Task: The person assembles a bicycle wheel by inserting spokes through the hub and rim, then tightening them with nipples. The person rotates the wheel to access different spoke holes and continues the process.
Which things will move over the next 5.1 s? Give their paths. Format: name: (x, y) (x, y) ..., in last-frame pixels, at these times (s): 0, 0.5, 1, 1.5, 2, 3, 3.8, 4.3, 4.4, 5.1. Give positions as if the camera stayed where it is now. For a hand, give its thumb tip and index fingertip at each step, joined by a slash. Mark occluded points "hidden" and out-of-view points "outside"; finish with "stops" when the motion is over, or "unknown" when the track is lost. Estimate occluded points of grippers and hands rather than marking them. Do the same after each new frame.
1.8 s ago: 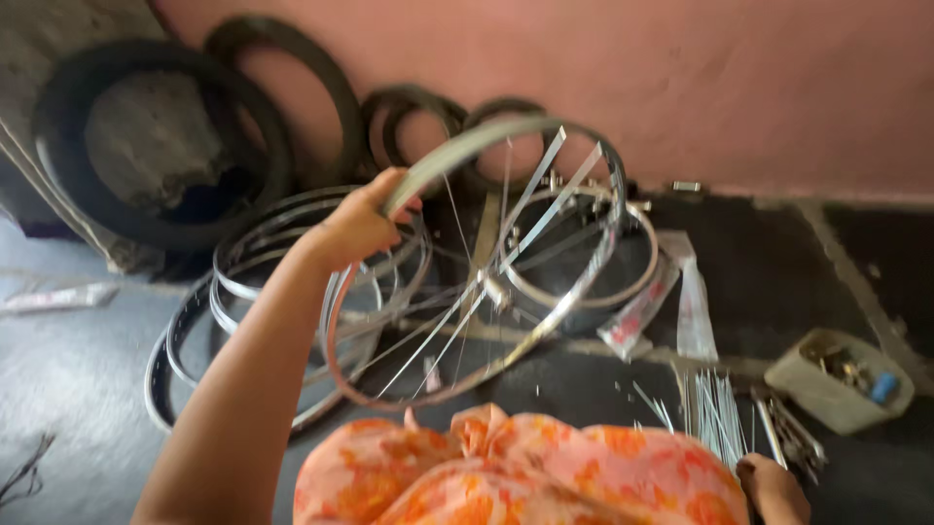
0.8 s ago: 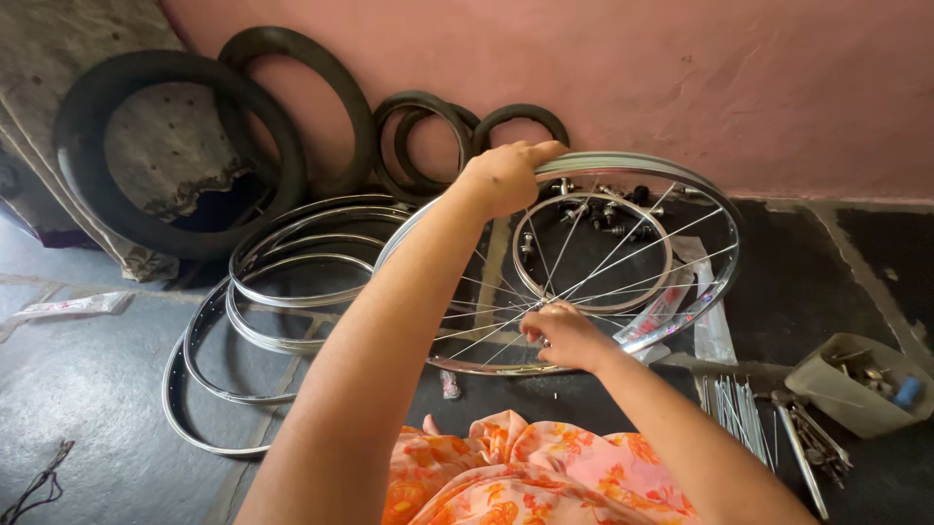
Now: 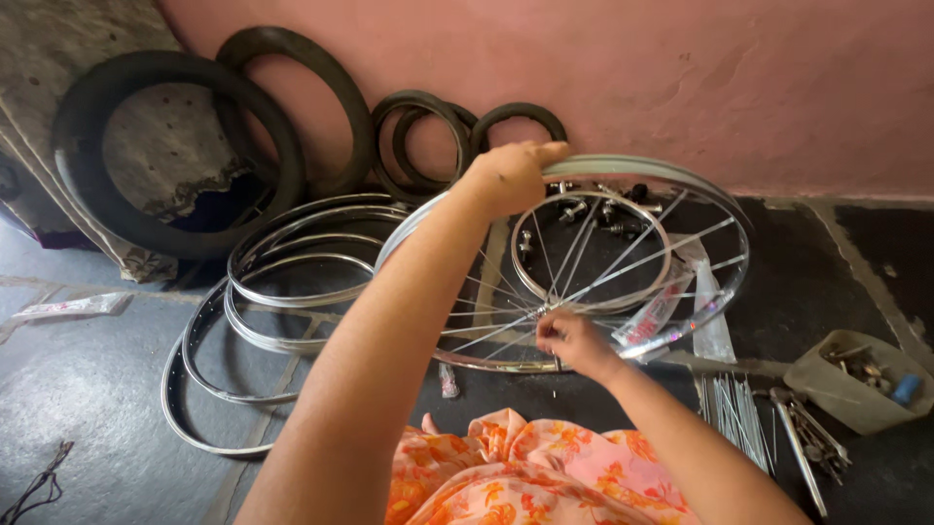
spoked silver bicycle wheel: (559, 273) (547, 269) (560, 262) (573, 260) (575, 262) (556, 260) (544, 261) (539, 262) (540, 262) (548, 262)
thin metal spoke: hidden (573, 244) (581, 232) (574, 231) (582, 226) (562, 227) (550, 233) (538, 230) (541, 228) (556, 222)
left hand: (533, 185)/(570, 149) (530, 172)/(558, 126) (574, 181)/(575, 161) (584, 209)/(581, 191) (559, 166)/(584, 120) (566, 166)/(559, 163) (545, 203)/(540, 176) (534, 204)/(525, 182) (541, 199)/(527, 180) (562, 188)/(547, 170)
right hand: (540, 343)/(541, 336) (554, 286)/(553, 285) (564, 270)/(564, 271) (564, 260)/(562, 264) (573, 259)/(569, 261) (551, 254)/(548, 259) (548, 259)/(548, 260) (530, 255)/(528, 255) (529, 260)/(537, 247) (532, 252)/(558, 241)

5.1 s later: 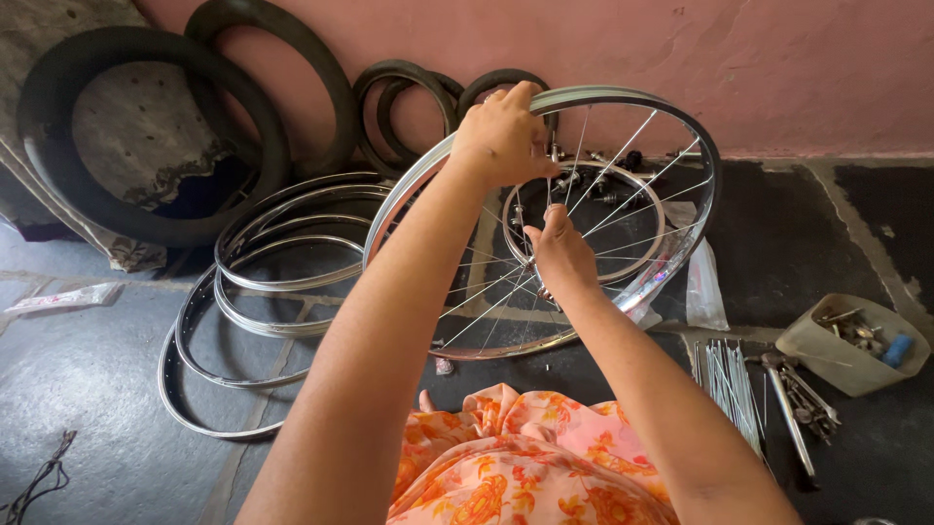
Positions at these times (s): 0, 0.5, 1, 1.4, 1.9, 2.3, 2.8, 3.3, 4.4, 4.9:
thin metal spoke: (549, 195) (551, 195) (555, 206) (604, 199) (581, 198) (562, 204) (562, 216) (587, 274) (555, 328) (562, 326)
left hand: (553, 159)/(537, 142) (566, 166)/(538, 157) (550, 169)/(531, 150) (527, 176)/(513, 155) (518, 184)/(504, 163) (530, 185)/(517, 166) (533, 183)/(517, 164) (511, 182)/(503, 156) (486, 175)/(471, 156) (536, 181)/(520, 157)
right hand: (526, 227)/(552, 215) (531, 229)/(556, 222) (554, 236)/(554, 230) (585, 221)/(584, 213) (569, 220)/(562, 220) (544, 231)/(552, 230) (552, 247)/(558, 240) (577, 277)/(588, 264) (542, 310)/(545, 317) (560, 307)/(557, 311)

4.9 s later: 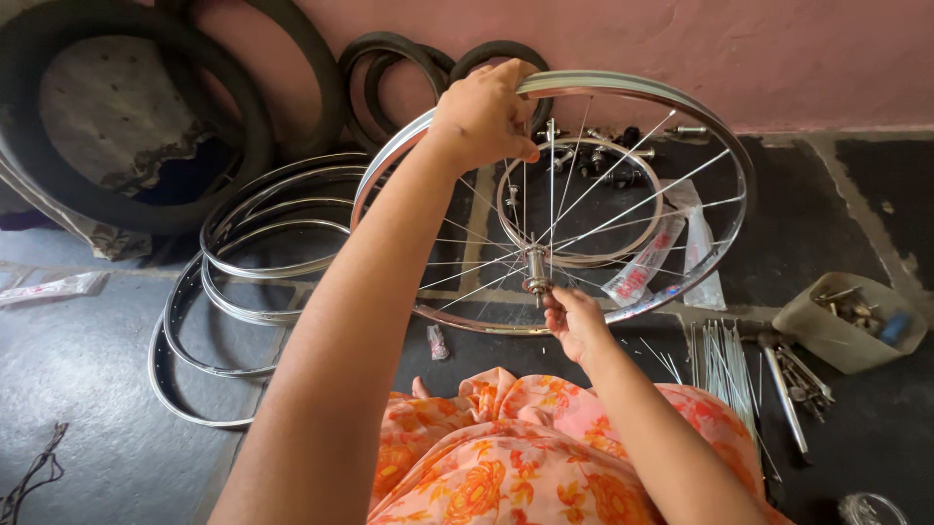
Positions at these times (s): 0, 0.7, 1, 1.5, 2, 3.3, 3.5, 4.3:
spoked silver bicycle wheel: (549, 219) (541, 219) (540, 219) (546, 218) (542, 218) (516, 224) stops
thin metal spoke: (558, 306) (565, 263) (565, 254) (578, 301) (536, 320) (549, 321) (580, 337) (611, 310)
left hand: (530, 160)/(514, 136) (592, 125)/(571, 107) (583, 103)/(576, 77) (603, 80)/(579, 75) (598, 84)/(572, 76) (568, 82)/(548, 73) (567, 84)/(546, 72) (586, 94)/(546, 71)
right hand: (555, 287)/(552, 291) (561, 257)/(556, 257) (554, 249)/(555, 250) (574, 306)/(572, 300) (528, 325)/(553, 309) (547, 346)/(546, 343) (606, 387)/(605, 367) (651, 336)/(653, 332)

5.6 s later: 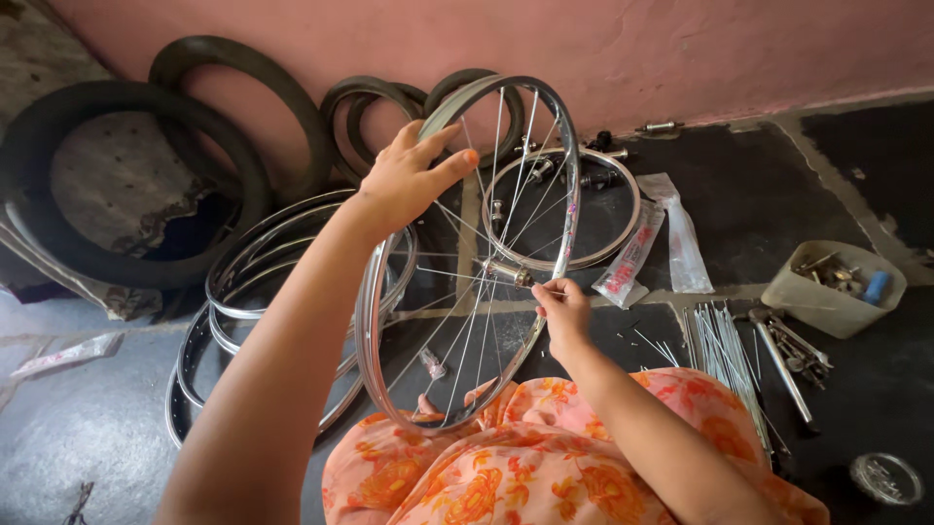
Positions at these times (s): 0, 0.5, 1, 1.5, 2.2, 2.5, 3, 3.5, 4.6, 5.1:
spoked silver bicycle wheel: (470, 260) (461, 278) (461, 278) (448, 284) (454, 288) stops
thin metal spoke: (514, 283) (480, 297) (468, 295) (440, 297) stops
left hand: (476, 157)/(457, 121) (409, 278)/(421, 295) (435, 283)/(444, 278) (391, 282)/(394, 281) (380, 277)/(384, 281) (380, 276)/(387, 278) (382, 283)/(389, 285) (384, 281)/(390, 283) (416, 279)/(409, 276) (415, 279)/(408, 275)
right hand: (532, 282)/(542, 284) (530, 290)/(549, 277) (527, 293)/(549, 279) (523, 294)/(542, 280) (528, 303)/(546, 289) stops

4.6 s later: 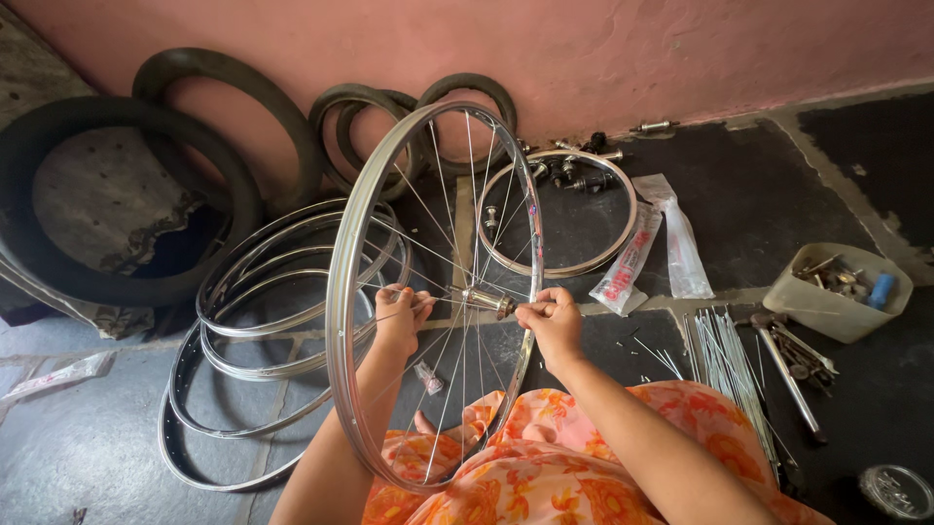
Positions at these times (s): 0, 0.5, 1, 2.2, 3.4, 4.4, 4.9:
spoked silver bicycle wheel: (442, 296) (443, 296) (442, 295) (443, 296) (443, 296) (448, 295) (483, 293)
left hand: (409, 283)/(402, 279) (408, 283)/(402, 279) (408, 286)/(403, 282) (405, 290)/(400, 285) (405, 290)/(399, 287) (410, 298)/(404, 296) (425, 293)/(440, 299)
right hand: (519, 307)/(536, 295) (518, 307)/(537, 295) (520, 307)/(536, 295) (519, 307)/(537, 295) (519, 307)/(536, 295) (526, 306)/(543, 294) (551, 305)/(566, 291)

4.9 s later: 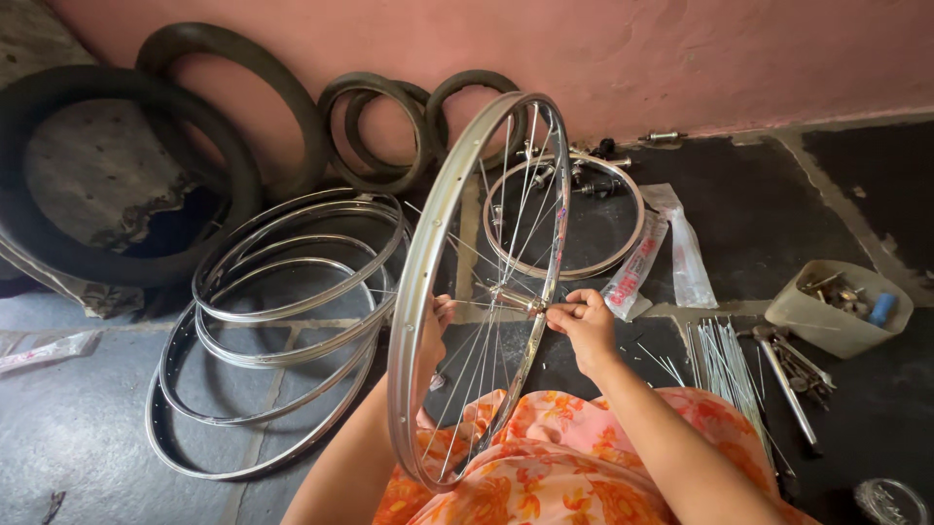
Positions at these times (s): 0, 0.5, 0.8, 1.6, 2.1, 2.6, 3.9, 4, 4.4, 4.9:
spoked silver bicycle wheel: (483, 292) (490, 289) (489, 289) (469, 290) (468, 287) (488, 263) (504, 243) stops
left hand: (425, 288)/(439, 295) (436, 284)/(434, 285) (433, 284)/(441, 288) (465, 293)/(470, 293) (420, 220)/(391, 177) (459, 169)/(441, 119) (473, 151)/(460, 98) (478, 152)/(465, 97) (476, 153)/(462, 101) (456, 159)/(446, 108)
right hand: (550, 308)/(566, 295) (556, 307)/(573, 295) (556, 307)/(572, 295) (547, 309)/(559, 296) (539, 308)/(534, 302) (566, 315)/(568, 310) (553, 330)/(523, 294) (555, 329)/(526, 293) (552, 327)/(524, 293) (548, 333)/(521, 291)

